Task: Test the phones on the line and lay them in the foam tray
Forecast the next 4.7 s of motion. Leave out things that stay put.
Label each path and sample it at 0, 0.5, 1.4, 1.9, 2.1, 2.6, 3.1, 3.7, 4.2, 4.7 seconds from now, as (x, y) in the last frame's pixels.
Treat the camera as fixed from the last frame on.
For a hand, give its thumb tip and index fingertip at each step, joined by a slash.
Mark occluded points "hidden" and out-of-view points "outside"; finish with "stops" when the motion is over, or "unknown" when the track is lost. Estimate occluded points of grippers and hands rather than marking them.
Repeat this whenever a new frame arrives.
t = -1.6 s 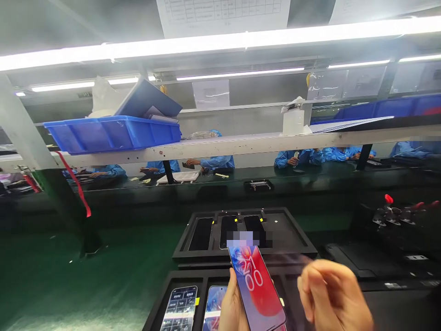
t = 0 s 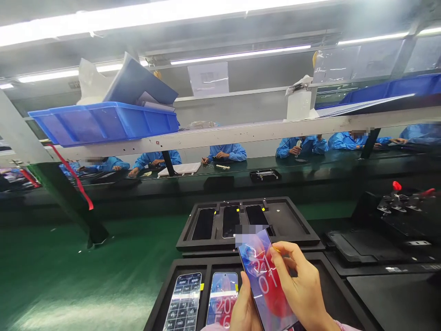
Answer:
smartphone with red and blue wallpaper: (267, 280) (266, 282) (266, 280) (266, 282) (269, 286) (305, 319) (338, 313) (330, 317) stops
left hand: (248, 269)/(264, 262) (248, 267)/(265, 262) (249, 268)/(262, 259) (250, 270)/(262, 265) (249, 267)/(264, 260) (286, 302)/(302, 287) outside/(237, 320) outside/(279, 308) (230, 314)/(227, 292) (232, 301)/(232, 287)
right hand: (274, 255)/(273, 252) (274, 256)/(272, 252) (272, 256)/(275, 244) (259, 273)/(248, 262) (264, 251)/(255, 240) (316, 309)/(308, 269) (341, 291)/(336, 270) (333, 314)/(320, 288) (338, 326)/(325, 304) (329, 301)/(319, 288)

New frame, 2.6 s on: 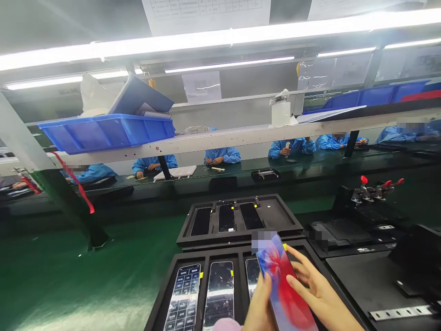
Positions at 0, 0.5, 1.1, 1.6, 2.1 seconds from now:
smartphone with red and blue wallpaper: (284, 285) (316, 286) (307, 288) stops
left hand: (268, 273)/(282, 263) (241, 325)/(232, 300) (280, 323)/(267, 286) (226, 295)/(223, 279) (228, 284)/(227, 273)
right hand: (292, 277)/(288, 249) (317, 267)/(316, 253) (309, 284)/(300, 267) (313, 294)/(304, 279) (307, 276)/(301, 268)

